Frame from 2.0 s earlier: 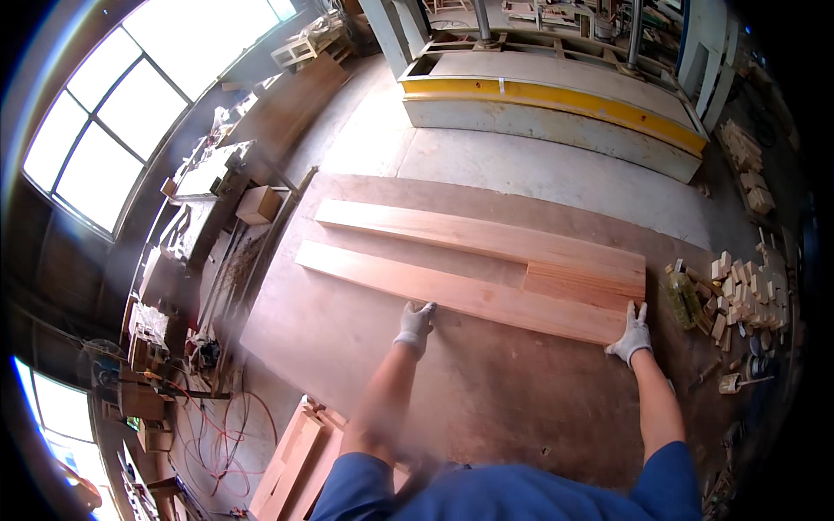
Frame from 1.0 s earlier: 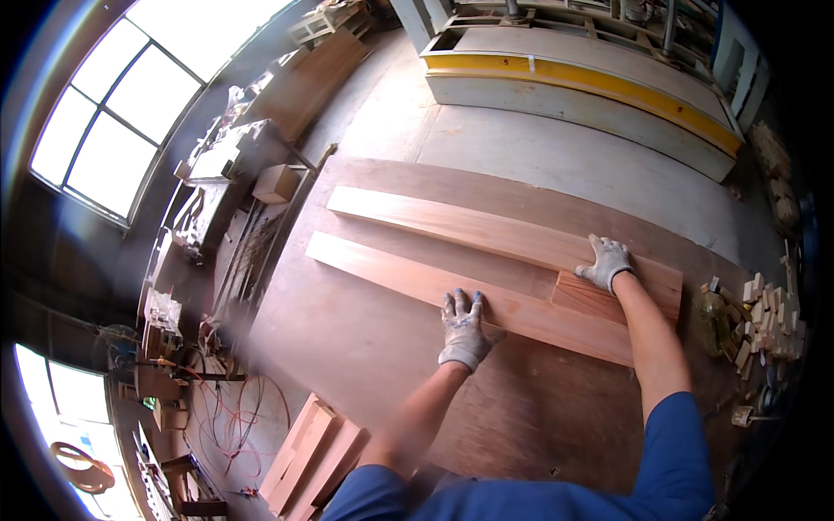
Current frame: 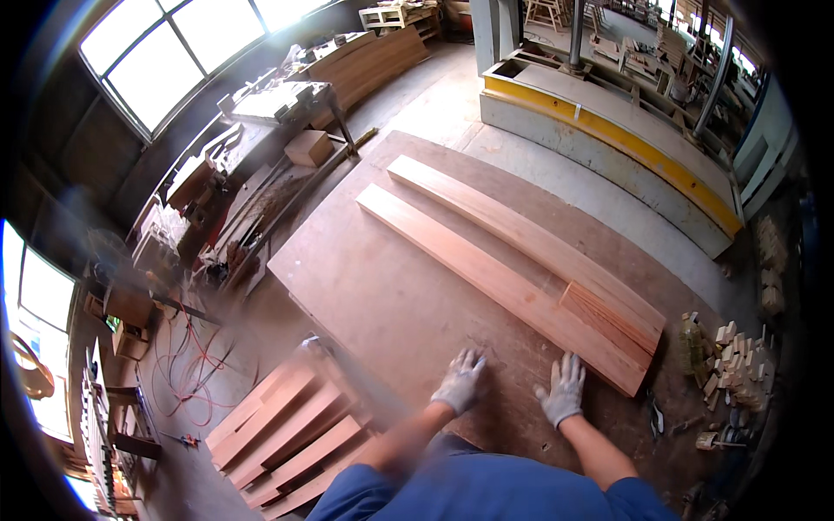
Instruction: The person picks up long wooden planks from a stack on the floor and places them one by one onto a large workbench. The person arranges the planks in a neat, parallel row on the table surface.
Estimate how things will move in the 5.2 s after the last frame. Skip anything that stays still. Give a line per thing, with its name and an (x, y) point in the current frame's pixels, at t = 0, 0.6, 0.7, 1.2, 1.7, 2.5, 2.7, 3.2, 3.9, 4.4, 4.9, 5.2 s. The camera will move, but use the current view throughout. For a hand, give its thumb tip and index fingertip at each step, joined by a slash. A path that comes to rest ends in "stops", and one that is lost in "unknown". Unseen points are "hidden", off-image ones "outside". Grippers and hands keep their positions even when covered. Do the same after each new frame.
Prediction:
long notched wooden plank: (308, 458) (308, 458) (308, 458) (308, 458) (308, 458) (308, 458) (308, 458) (308, 458) (307, 464) (316, 469) (328, 488) (340, 498)
left hand: (482, 388)/(480, 358) (400, 461)/(391, 447) (399, 470)/(392, 463) (416, 511)/(416, 513) outside outside outside outside (411, 513)/(393, 517) (410, 509)/(395, 515) (376, 493)/(378, 496) (358, 486)/(365, 484)
right hand: (536, 390)/(560, 359) (520, 423)/(549, 390) (521, 423)/(549, 389) (522, 425)/(542, 390) (505, 437)/(528, 407) (430, 461)/(431, 438) (406, 450)/(411, 433) (389, 452)/(392, 437) (370, 436)/(350, 414) (375, 439)/(356, 428) (414, 479)/(392, 461) (460, 518)/(444, 488)

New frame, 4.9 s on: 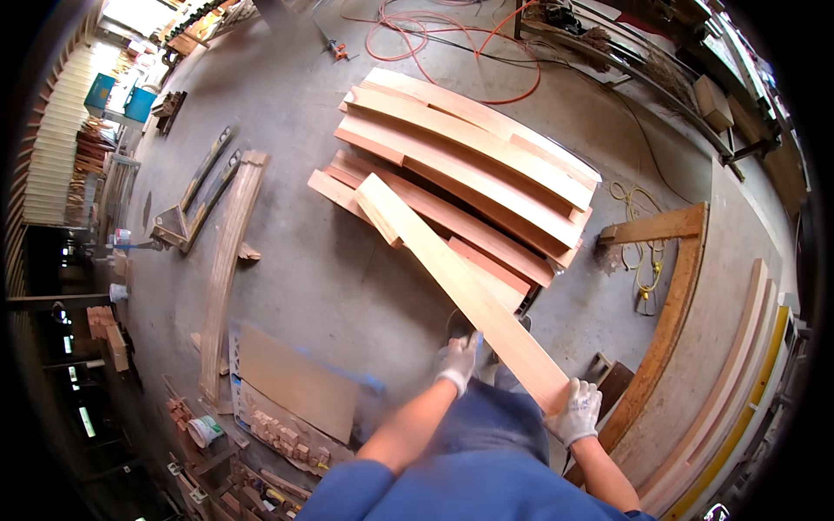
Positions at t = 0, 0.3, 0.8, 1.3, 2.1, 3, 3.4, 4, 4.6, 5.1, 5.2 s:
long notched wooden plank: (456, 280) (465, 315) (480, 338) (587, 377) (613, 410) (646, 391) (635, 413) (644, 416) (636, 406) (624, 397) (622, 393)
left hand: (479, 344)/(463, 337) (478, 319)/(476, 318) (501, 378)/(499, 367) (581, 451)/(583, 441) (594, 470)/(590, 466) (618, 471)/(614, 469) (624, 455)/(628, 435) (670, 418)/(696, 395) (650, 423)/(677, 392) (679, 388)/(673, 368) (671, 381)/(663, 361)
right hand: (552, 413)/(573, 384) (542, 491)/(576, 465) (529, 517)/(561, 504) outside outside (579, 501)/(593, 494) (585, 498)/(595, 498) (581, 500)/(590, 493) (577, 498)/(591, 498) (556, 503)/(585, 499) (553, 503)/(586, 499)

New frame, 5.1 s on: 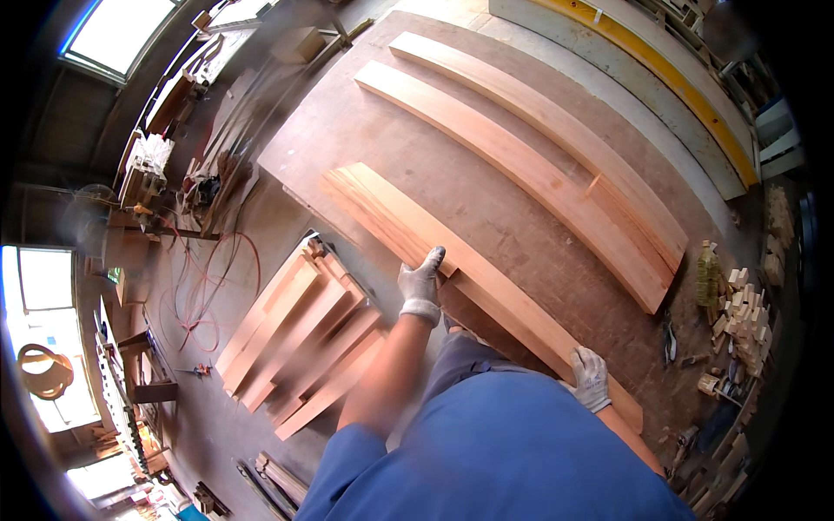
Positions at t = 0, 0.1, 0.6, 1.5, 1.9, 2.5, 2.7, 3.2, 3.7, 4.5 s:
long notched wooden plank: (480, 277) (475, 279) (474, 286) (479, 303) (481, 301) (485, 300) (483, 301) (543, 279) (496, 118) (484, 270)
left hand: (439, 250)/(423, 248) (435, 255)/(419, 255) (430, 265)/(419, 266) (433, 299)/(420, 309) (376, 235)/(363, 250) (394, 249)/(384, 257) (424, 280)/(385, 273) (585, 315)/(576, 273) (596, 66)/(552, 42) (479, 253)/(481, 260)
right hand: (563, 383)/(575, 350) (561, 387)/(578, 348) (555, 384)/(580, 342) (574, 397)/(597, 360) (577, 397)/(599, 361) (567, 390)/(595, 355) (567, 392)/(593, 359) (685, 338)/(697, 300) (649, 302)/(691, 255) (625, 365)/(622, 372)

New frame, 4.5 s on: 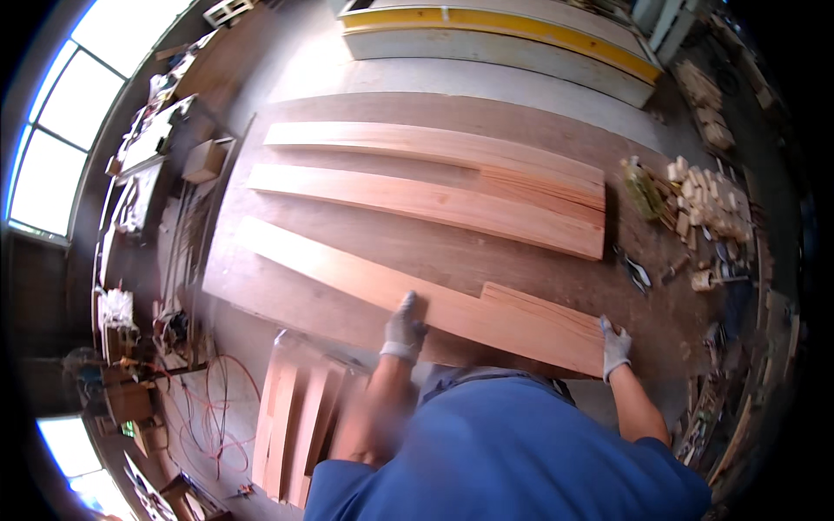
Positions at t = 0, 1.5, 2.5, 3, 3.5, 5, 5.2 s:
long notched wooden plank: (424, 302) (425, 241) (416, 239) stops
left hand: (407, 292)/(413, 296) (430, 263)/(431, 260) (409, 329)/(374, 304) stops
right hand: (601, 316)/(604, 324) (568, 295)/(594, 262) (566, 302)/(587, 266) stops

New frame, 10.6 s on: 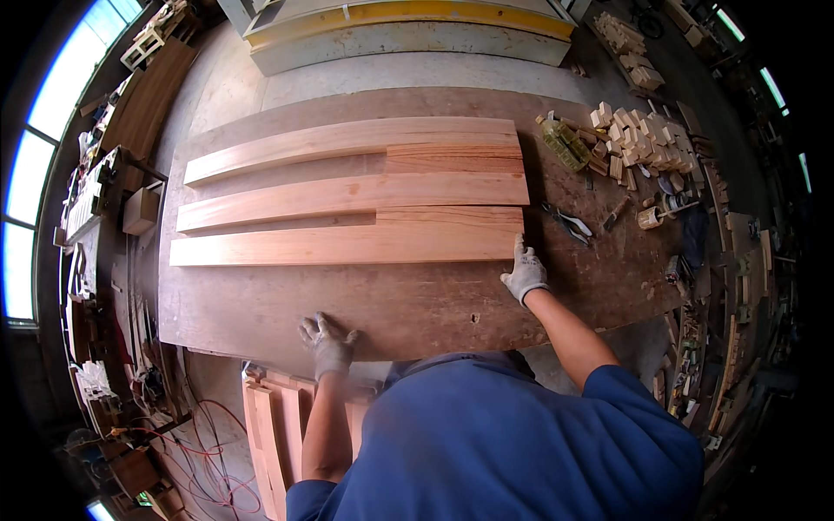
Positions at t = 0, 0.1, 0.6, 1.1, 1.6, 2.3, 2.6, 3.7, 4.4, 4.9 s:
right hand: (504, 277)/(522, 233) (504, 277)/(522, 233) (504, 277)/(521, 232) (504, 277)/(522, 232) (505, 278)/(523, 233) (521, 257)/(526, 228) (533, 236)/(533, 212) (439, 363)/(431, 345) (402, 423)/(380, 404) (380, 408)/(354, 402)

